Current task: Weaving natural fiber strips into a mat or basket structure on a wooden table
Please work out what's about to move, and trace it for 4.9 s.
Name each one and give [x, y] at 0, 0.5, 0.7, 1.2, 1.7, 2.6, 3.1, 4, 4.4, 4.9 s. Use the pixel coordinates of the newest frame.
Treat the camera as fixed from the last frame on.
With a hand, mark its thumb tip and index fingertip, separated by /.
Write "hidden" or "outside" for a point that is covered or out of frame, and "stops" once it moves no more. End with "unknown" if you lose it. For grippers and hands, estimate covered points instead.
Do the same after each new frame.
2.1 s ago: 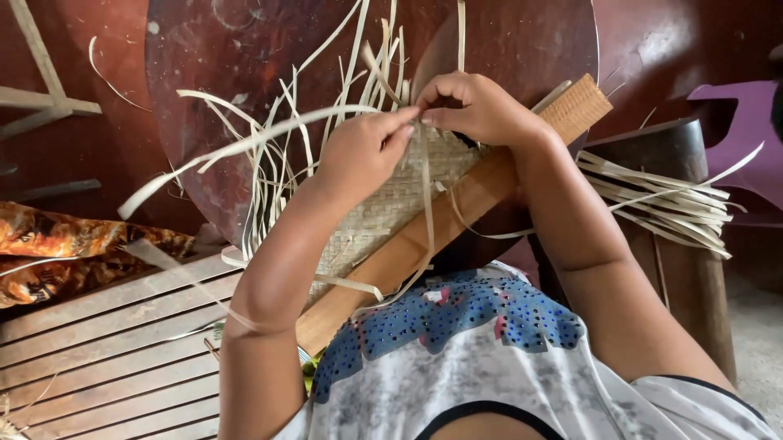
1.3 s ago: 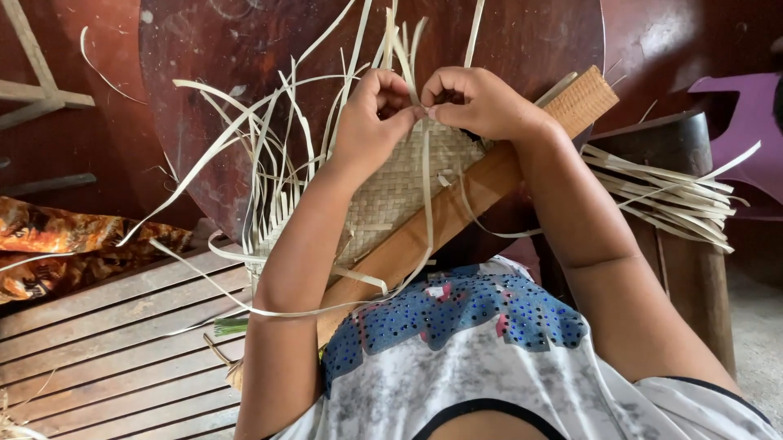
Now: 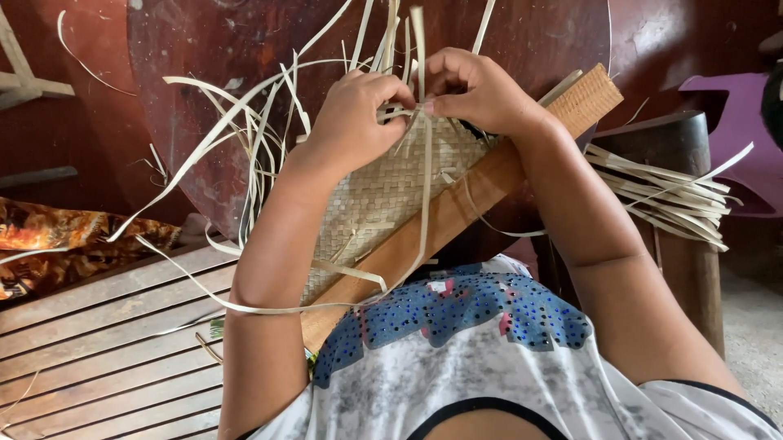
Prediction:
left hand: [407, 119]/[414, 109] [417, 108]/[418, 101] [416, 107]/[416, 104] [406, 105]/[413, 105] [418, 114]/[415, 104] [405, 100]/[413, 87] [398, 132]/[393, 119] [423, 97]/[409, 122] [421, 108]/[419, 115] [418, 108]/[401, 130]
right hand: [423, 109]/[422, 87] [423, 109]/[425, 81] [422, 109]/[421, 85] [423, 107]/[424, 89] [425, 108]/[419, 93] [427, 109]/[435, 100] [426, 108]/[421, 106] [426, 108]/[423, 101] [426, 95]/[426, 93] [427, 76]/[428, 83]

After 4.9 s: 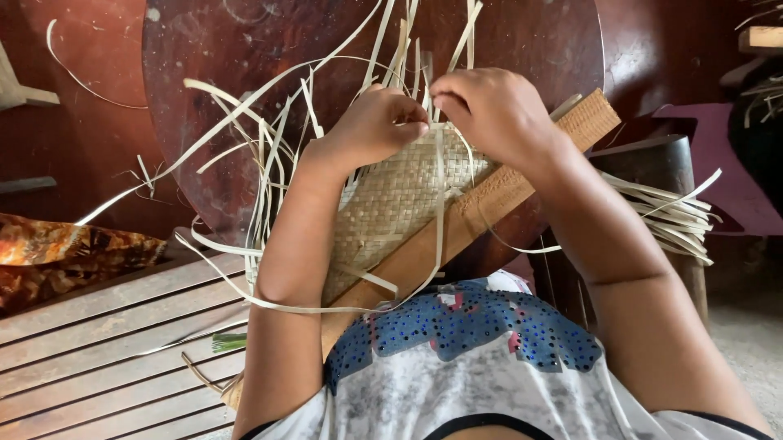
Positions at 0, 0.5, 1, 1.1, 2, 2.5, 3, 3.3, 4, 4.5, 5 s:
left hand: [429, 127]/[413, 147] [430, 131]/[425, 141] [433, 121]/[418, 141] [433, 121]/[428, 137] [437, 124]/[431, 127] [433, 116]/[426, 135] [419, 122]/[430, 132] [413, 115]/[429, 126] [420, 131]/[429, 131] [430, 123]/[430, 119] [431, 122]/[427, 131]
right hand: [440, 97]/[440, 104] [436, 108]/[438, 107] [447, 119]/[449, 119] [447, 119]/[449, 117] [458, 107]/[443, 105] [455, 101]/[462, 99] [438, 125]/[446, 124] [434, 124]/[448, 124] [434, 118]/[441, 125] [433, 121]/[444, 123] [409, 143]/[453, 157]

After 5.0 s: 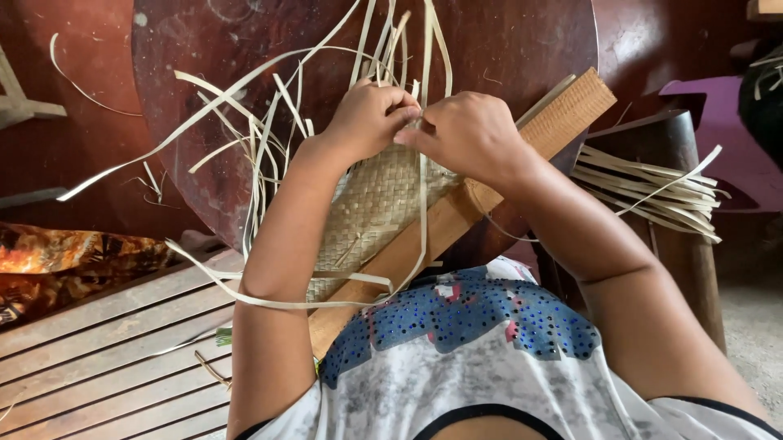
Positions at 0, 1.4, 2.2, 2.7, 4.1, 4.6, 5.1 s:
left hand: [421, 111]/[418, 120] [422, 109]/[410, 130] [420, 112]/[421, 121] [428, 119]/[423, 118] [424, 118]/[420, 125] [420, 96]/[418, 90] [416, 122]/[418, 106]
right hand: [398, 133]/[444, 145] [425, 101]/[439, 104] [424, 98]/[444, 99] [437, 111]/[450, 119] [435, 92]/[438, 104] [456, 81]/[469, 74] [455, 118]/[454, 99]

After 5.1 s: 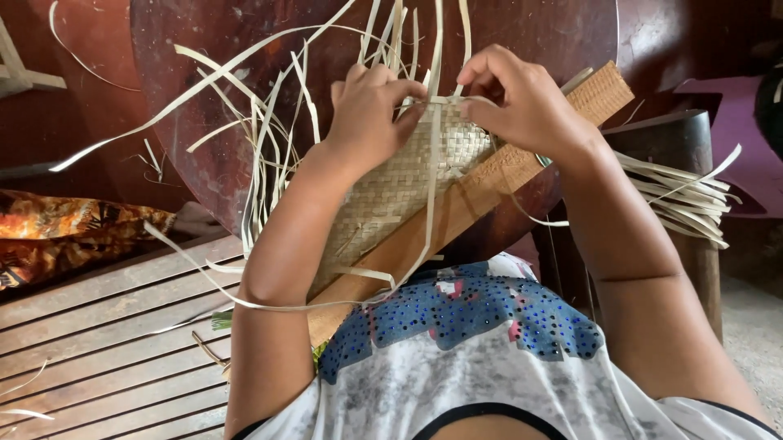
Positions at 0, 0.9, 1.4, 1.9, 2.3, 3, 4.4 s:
left hand: [424, 111]/[426, 94] [376, 105]/[406, 96] [427, 102]/[424, 95] [423, 111]/[424, 111] [426, 114]/[420, 113] [420, 114]/[414, 129] [421, 99]/[400, 124]
right hand: [464, 109]/[464, 89] [441, 112]/[448, 91] [443, 81]/[464, 91] [449, 110]/[448, 108] [448, 98]/[456, 99] [412, 40]/[409, 38] [429, 98]/[443, 109]

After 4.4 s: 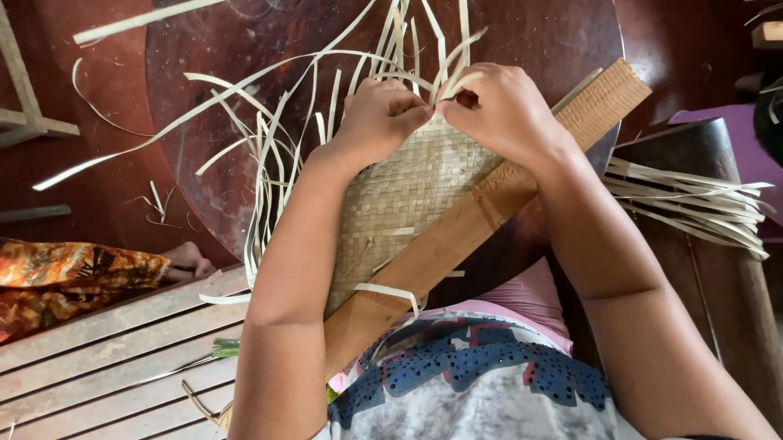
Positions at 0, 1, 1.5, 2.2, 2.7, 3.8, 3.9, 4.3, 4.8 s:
left hand: [432, 107]/[412, 132] [441, 138]/[429, 132] [433, 116]/[431, 124] [442, 120]/[429, 131] [435, 130]/[434, 127] [384, 110]/[386, 116] [374, 106]/[387, 97] [429, 88]/[429, 111] [429, 118]/[426, 111]
right hand: [441, 103]/[456, 115] [462, 104]/[453, 105] [456, 136]/[445, 110] [446, 119]/[442, 124] [459, 111]/[443, 122] [439, 111]/[438, 109] [439, 111]/[438, 108] [440, 113]/[435, 104] [442, 113]/[433, 111]

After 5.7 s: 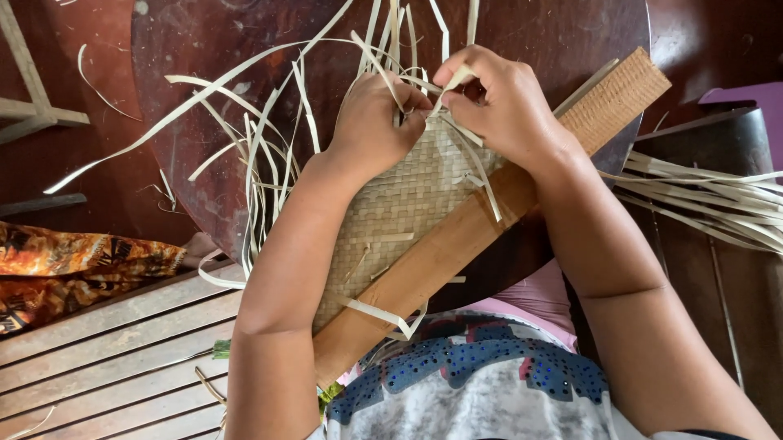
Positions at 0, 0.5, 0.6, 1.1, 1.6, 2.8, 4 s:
partly woven fiber mat with loose strip ends: [398, 202] [397, 201] [397, 201] [395, 200] [398, 198] [417, 197] [413, 196]
left hand: [422, 111]/[427, 115] [428, 117]/[424, 121] [427, 117]/[425, 122] [433, 119]/[424, 122] [437, 117]/[426, 120] [458, 117]/[453, 123] [448, 120]/[439, 115]
right hand: [448, 95]/[441, 85] [446, 80]/[457, 56] [454, 84]/[439, 90] [443, 106]/[452, 101] [469, 94]/[461, 92] [484, 94]/[466, 91] [531, 28]/[517, 38]

